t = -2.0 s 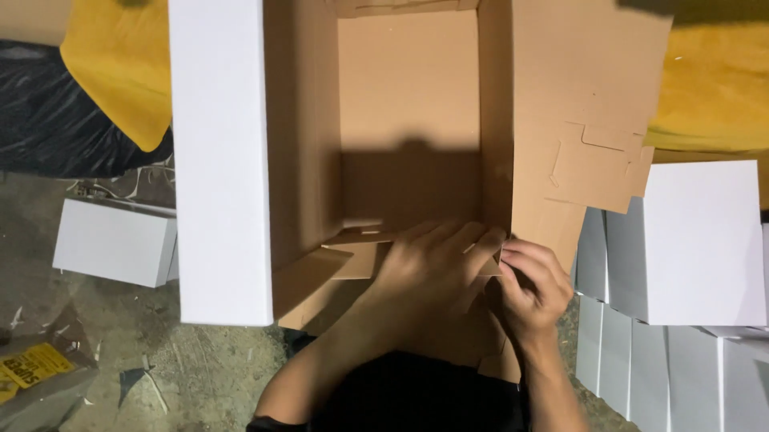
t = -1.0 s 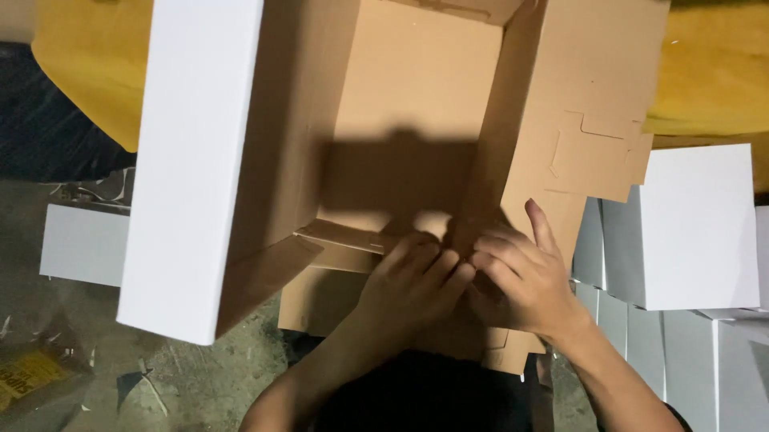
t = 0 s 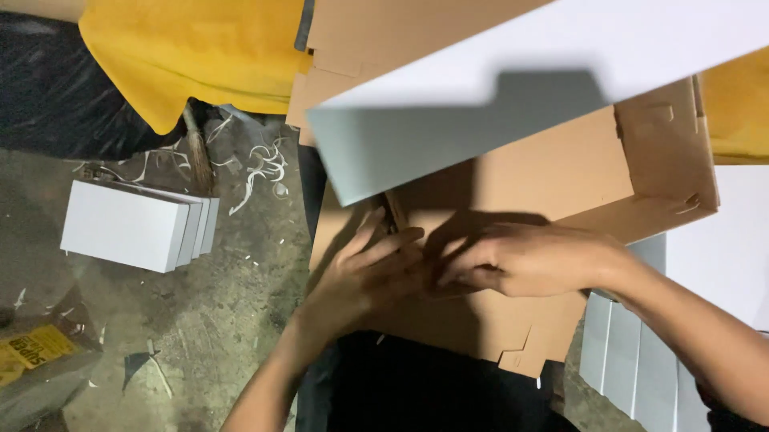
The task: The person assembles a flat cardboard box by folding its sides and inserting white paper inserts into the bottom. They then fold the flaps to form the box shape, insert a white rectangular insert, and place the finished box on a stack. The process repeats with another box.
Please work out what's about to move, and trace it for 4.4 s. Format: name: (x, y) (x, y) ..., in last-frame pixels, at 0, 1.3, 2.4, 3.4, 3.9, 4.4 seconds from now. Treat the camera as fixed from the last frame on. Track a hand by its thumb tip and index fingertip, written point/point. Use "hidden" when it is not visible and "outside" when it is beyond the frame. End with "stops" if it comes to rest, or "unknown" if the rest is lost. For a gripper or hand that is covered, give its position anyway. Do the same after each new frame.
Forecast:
white cardboard shoebox: (517, 144) (531, 131) (501, 220) (510, 141) (513, 144) (520, 178)
left hand: (406, 281)/(425, 274) (382, 171)/(382, 156) (329, 267)/(267, 179) (365, 47)/(368, 29) (365, 71)/outside (381, 80)/(374, 10)
right hand: (450, 280)/(434, 290) (392, 139)/(396, 145) (674, 317)/(664, 249) (699, 57)/(664, 24) (686, 91)/(659, 58) (698, 137)/(674, 97)

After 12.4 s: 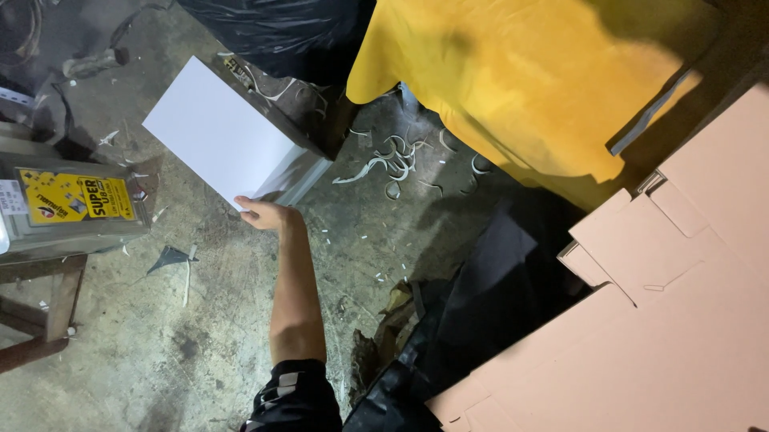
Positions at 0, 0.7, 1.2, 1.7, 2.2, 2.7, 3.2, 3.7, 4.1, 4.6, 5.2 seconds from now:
white cardboard shoebox: (222, 134) (241, 132) stops
brown die-cut cardboard box blank: (685, 324) (685, 324) (697, 324) (705, 319) (718, 328) (732, 334) (707, 326) (728, 333) (733, 336) (745, 347) (703, 335)
left hand: (242, 199)/(243, 211) (303, 215)/(293, 204) outside outside outside outside outside/(593, 369) (553, 431)/(552, 366) (559, 429)/(554, 358) (564, 426)/(575, 382) outside

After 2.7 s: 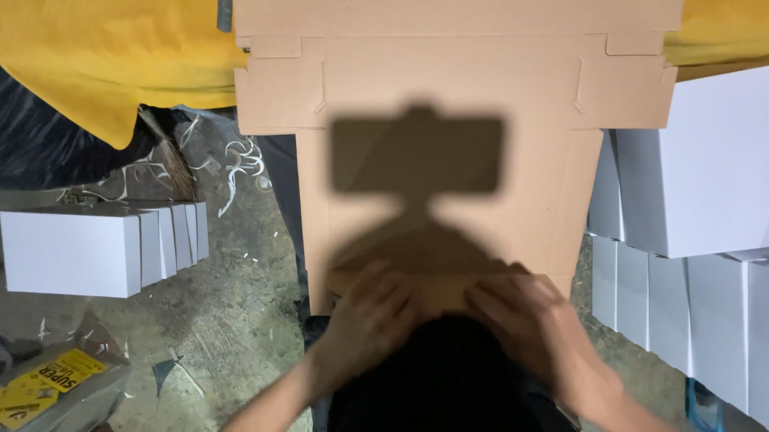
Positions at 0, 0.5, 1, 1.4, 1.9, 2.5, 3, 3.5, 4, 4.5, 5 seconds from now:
brown die-cut cardboard box blank: (451, 96) (446, 104) (447, 98) (448, 97) (469, 98) (449, 116) (471, 106) (458, 119) (453, 102) stops
left hand: (422, 305)/(415, 305) (392, 287)/(348, 209) (334, 276)/(300, 234) (317, 272)/(267, 230) (337, 266)/(317, 231) (339, 321)/(337, 321) (339, 360)/(358, 345) (307, 350)/(295, 348) (368, 287)/(373, 289) (385, 275)/(387, 275) (372, 320)/(387, 270)
right hand: (473, 303)/(471, 292) (509, 282)/(532, 228) (550, 270)/(598, 228) (563, 260)/(593, 241) (564, 273)/(591, 240) (580, 317)/(586, 331) (634, 331)/(629, 310) (645, 353)/(660, 330) (576, 288)/(573, 279) (533, 280)/(517, 278) (529, 320)/(525, 285)

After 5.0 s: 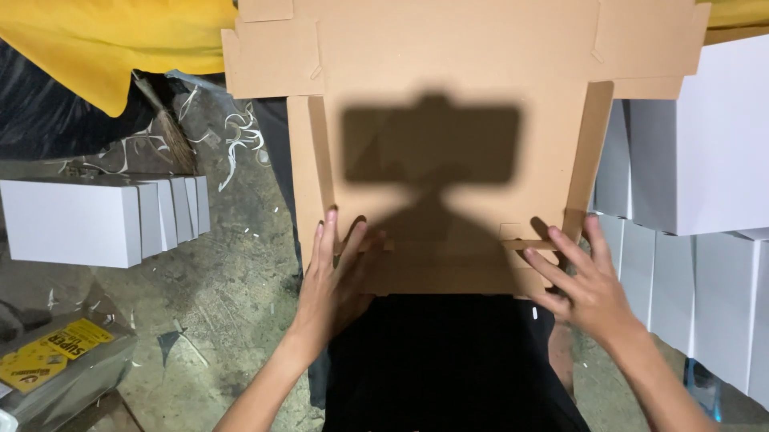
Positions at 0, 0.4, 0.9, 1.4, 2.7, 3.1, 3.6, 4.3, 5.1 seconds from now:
brown die-cut cardboard box blank: (457, 66) (454, 61) (455, 59) (453, 54) (446, 50) (448, 51) (435, 61) (423, 36) (429, 42)
left hand: (367, 289)/(382, 237) (383, 256)/(326, 236) (376, 250)/(389, 239) (379, 242)/(391, 231) (309, 191)/(277, 150) (259, 109)/(217, 85) (259, 114)/(220, 88) (249, 87)/(238, 63) (231, 62)/(202, 30)
right hand: (526, 291)/(524, 255) (527, 244)/(562, 236) (513, 241)/(506, 235) (510, 243)/(502, 233) (648, 152)/(652, 131) (668, 67)/(697, 49) (477, 123)/(491, 76) (489, 99)/(502, 65) (486, 103)/(499, 66)

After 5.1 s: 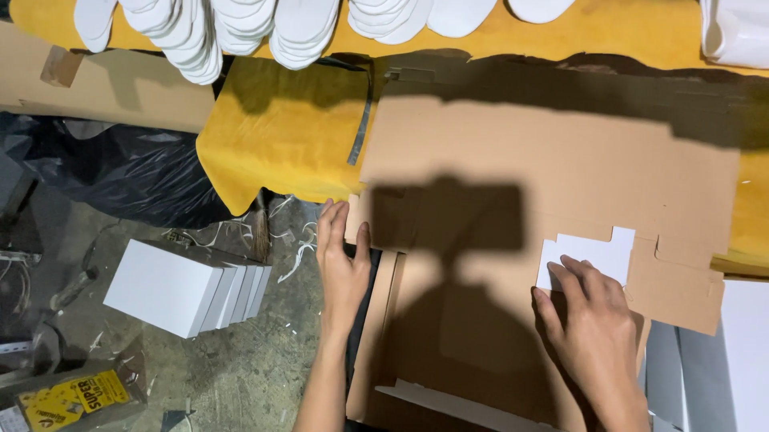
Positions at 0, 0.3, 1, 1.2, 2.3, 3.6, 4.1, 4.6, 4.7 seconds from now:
brown die-cut cardboard box blank: (505, 246) (502, 246) (514, 249) (515, 254) (509, 253) (490, 258) (489, 299) (542, 279) (548, 284)
left hand: (359, 226)/(348, 204) (390, 251)/(367, 199) (386, 149)/(384, 147) (392, 159)/(366, 136) (481, 185)/(478, 153) (371, 70)/(354, 79) (306, 209)/(315, 219) (291, 277)/(303, 282) (371, 181)/(343, 133)
right hand: (543, 293)/(556, 268) (543, 293)/(556, 268) (673, 216)/(729, 207) (662, 222)/(743, 208) (591, 181)/(581, 174) (675, 109)/(681, 129) (583, 216)/(609, 183) (583, 151)/(614, 102) (577, 159)/(604, 108)

